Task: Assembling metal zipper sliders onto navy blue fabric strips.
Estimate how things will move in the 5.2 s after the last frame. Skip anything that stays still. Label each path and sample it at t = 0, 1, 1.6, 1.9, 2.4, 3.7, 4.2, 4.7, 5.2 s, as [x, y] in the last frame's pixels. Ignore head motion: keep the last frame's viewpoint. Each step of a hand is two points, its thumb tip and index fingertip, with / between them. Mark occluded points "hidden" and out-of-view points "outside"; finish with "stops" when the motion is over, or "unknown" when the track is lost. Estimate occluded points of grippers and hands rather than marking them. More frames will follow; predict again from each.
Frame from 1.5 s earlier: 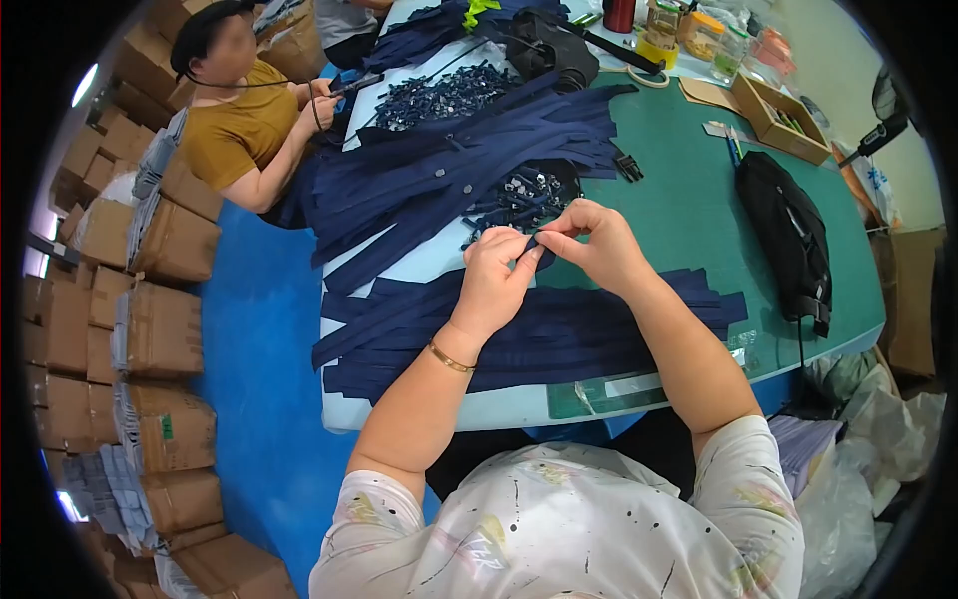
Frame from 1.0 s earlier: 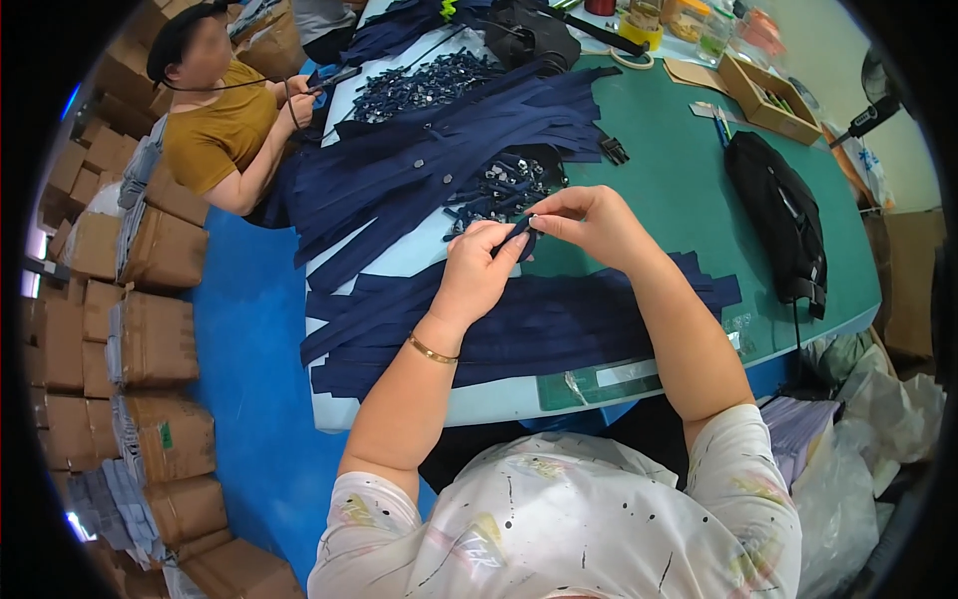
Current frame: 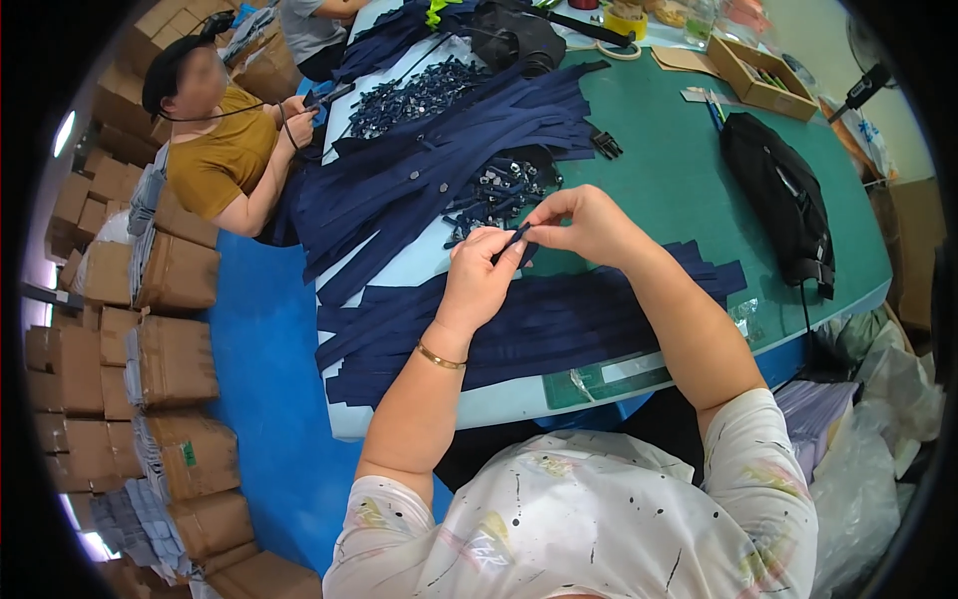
navy zipper strip: [518, 255] [512, 248] [527, 211] [497, 214] [428, 139] hidden hidden hidden hidden
metal zipper slider with navy pull: [521, 231] [525, 196] hidden hidden hidden hidden hidden hidden hidden
navy zipper strip with slider: hidden hidden hidden hidden hidden [427, 139] [440, 151] [442, 152] [426, 150]
left hand: [521, 244]/[525, 252] [517, 243]/[525, 246] [506, 245]/[503, 255] [480, 245]/[471, 256] [353, 188]/[348, 194] [442, 215]/[414, 151] [443, 209]/[415, 161] [445, 211]/[413, 162] [444, 209]/[411, 151]
right hand: [531, 239]/[533, 229] [539, 200]/[530, 184] [589, 145]/[610, 137] [615, 123]/[636, 121] [553, 86]/[564, 75] [464, 165]/[435, 161] [451, 150]/[435, 140] [439, 137]/[432, 122] [447, 143]/[437, 145]

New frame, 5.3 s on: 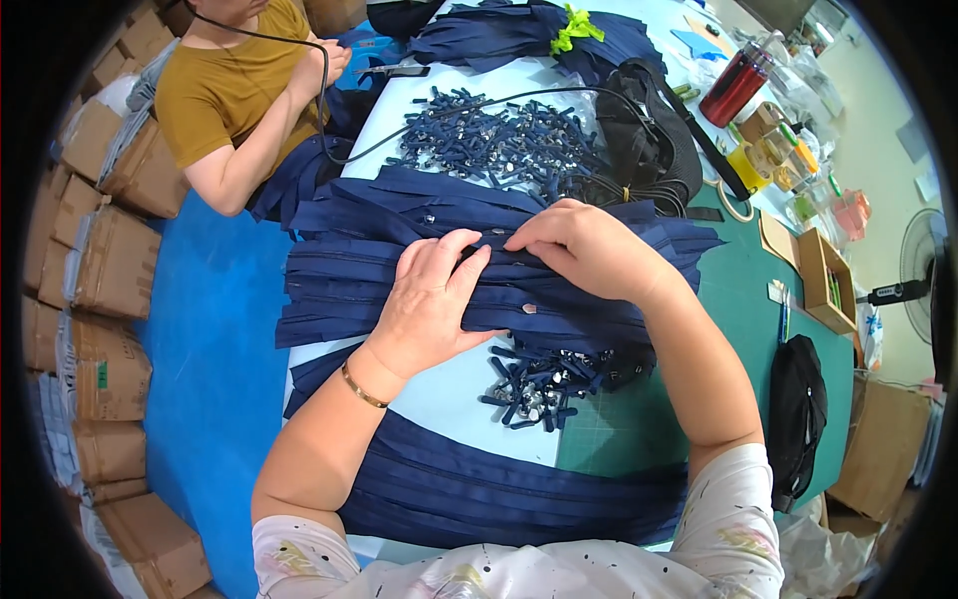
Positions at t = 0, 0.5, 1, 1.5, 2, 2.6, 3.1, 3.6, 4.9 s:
right hand: [536, 248]/[519, 241] [524, 235]/[512, 229] [508, 215]/[509, 210] [531, 227]/[516, 223] [525, 205]/[519, 187] [545, 244]/[531, 237] [629, 218]/[610, 192] [672, 226]/[644, 188] [534, 197]/[538, 195]

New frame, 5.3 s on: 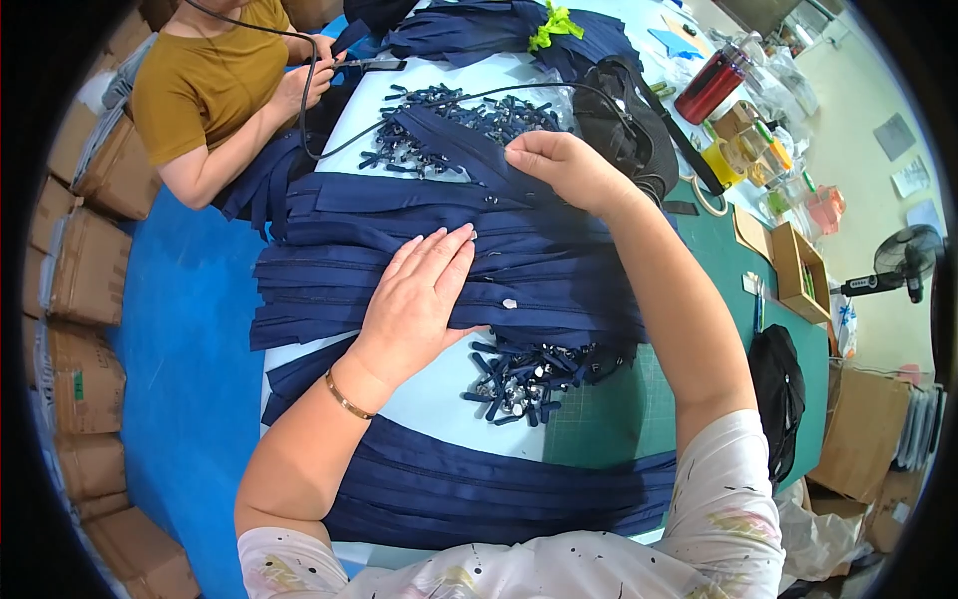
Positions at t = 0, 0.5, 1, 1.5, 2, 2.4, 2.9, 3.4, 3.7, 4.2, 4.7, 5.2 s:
navy zipper strip with slider: [486, 162] [467, 186] [534, 217] hidden hidden hidden hidden hidden hidden hidden hidden hidden
navy zipper strip: hidden hidden hidden hidden hidden [585, 522] [584, 509] [595, 483] [576, 533] [556, 542] [559, 539] [540, 516]
left hand: [475, 327]/[473, 245] [471, 326]/[471, 244] [472, 320]/[474, 230] [455, 314]/[480, 207] [553, 450]/[570, 414] [557, 567]/[588, 538] [552, 510]/[575, 484] [599, 474]/[603, 464] [597, 513]/[617, 508] [592, 493]/[597, 484] [600, 493]/[611, 475] [573, 455]/[584, 446]
right hand: [507, 161]/[506, 167] [485, 187]/[479, 188] [593, 231]/[587, 193] [652, 460]/[658, 443] [621, 484]/[627, 472] [619, 521]/[623, 509] [655, 499]/[669, 489] [619, 478]/[629, 461] [627, 496]/[638, 475] [595, 447]/[596, 429] [515, 380]/[517, 364] [574, 389]/[578, 370]

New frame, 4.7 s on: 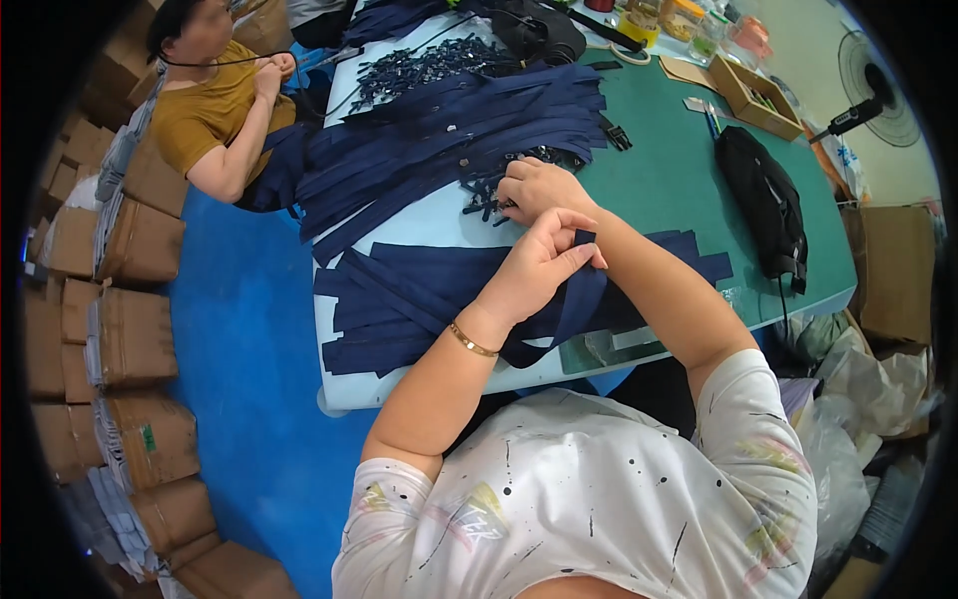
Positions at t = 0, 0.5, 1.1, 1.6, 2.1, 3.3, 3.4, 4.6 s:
navy zipper strip: [576, 311] [549, 289] stops
metal zipper slider with navy pull: hidden [530, 170] [566, 190] [565, 193] [567, 203] [557, 191] stops
left hand: [591, 248]/[594, 231] [551, 216]/[560, 210] [550, 207]/[555, 201] [549, 209]/[555, 204] [550, 208]/[556, 204] [539, 215]/[543, 210] [538, 214]/[542, 209] [551, 217]/[555, 208]
right hand: [510, 212]/[506, 198] [541, 180]/[538, 165] [575, 199]/[566, 183] [575, 201]/[562, 184] [577, 208]/[565, 193] [559, 199]/[562, 188] [557, 201]/[560, 190] [562, 198]/[552, 187]

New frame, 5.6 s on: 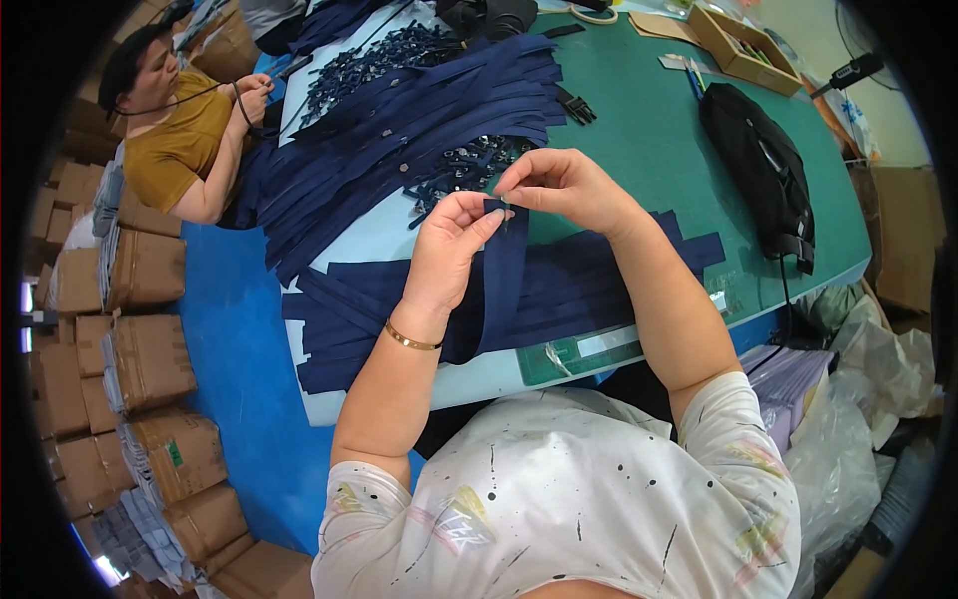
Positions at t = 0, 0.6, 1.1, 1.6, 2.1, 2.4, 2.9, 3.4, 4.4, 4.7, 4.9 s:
left hand: [495, 216]/[492, 200] [494, 213]/[483, 184] [485, 212]/[477, 183] [488, 213]/[483, 201] [486, 212]/[489, 207] [488, 213]/[490, 208] [486, 212]/[481, 208] [481, 211]/[471, 205] [484, 220]/[481, 208] [493, 223]/[491, 216] [492, 218]/[490, 211]

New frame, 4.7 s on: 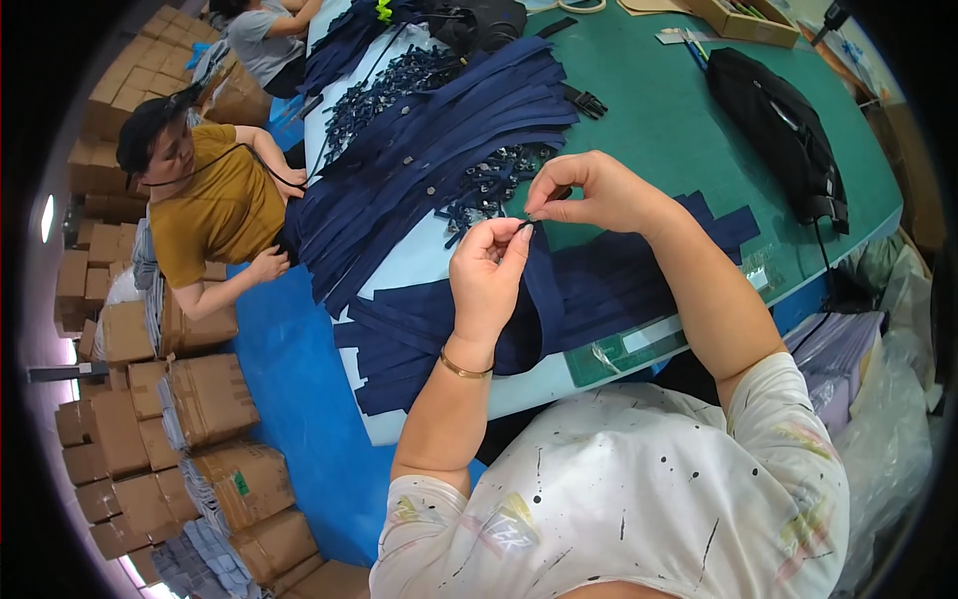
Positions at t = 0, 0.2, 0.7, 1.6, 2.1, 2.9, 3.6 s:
metal zipper slider with navy pull: [530, 217] [529, 218] [497, 204] [493, 211] [474, 204] [510, 223] [504, 209]
left hand: [524, 233]/[521, 226] [522, 228]/[519, 221] [494, 218]/[487, 191] [483, 222]/[488, 196] [458, 215]/[464, 188] [502, 229]/[511, 208] [498, 218]/[494, 202]
right hand: [545, 218]/[538, 210] [543, 219]/[537, 212] [527, 182]/[530, 166] [516, 215]/[516, 216] [543, 184]/[546, 183] [527, 230]/[533, 230] [519, 221]/[501, 198]

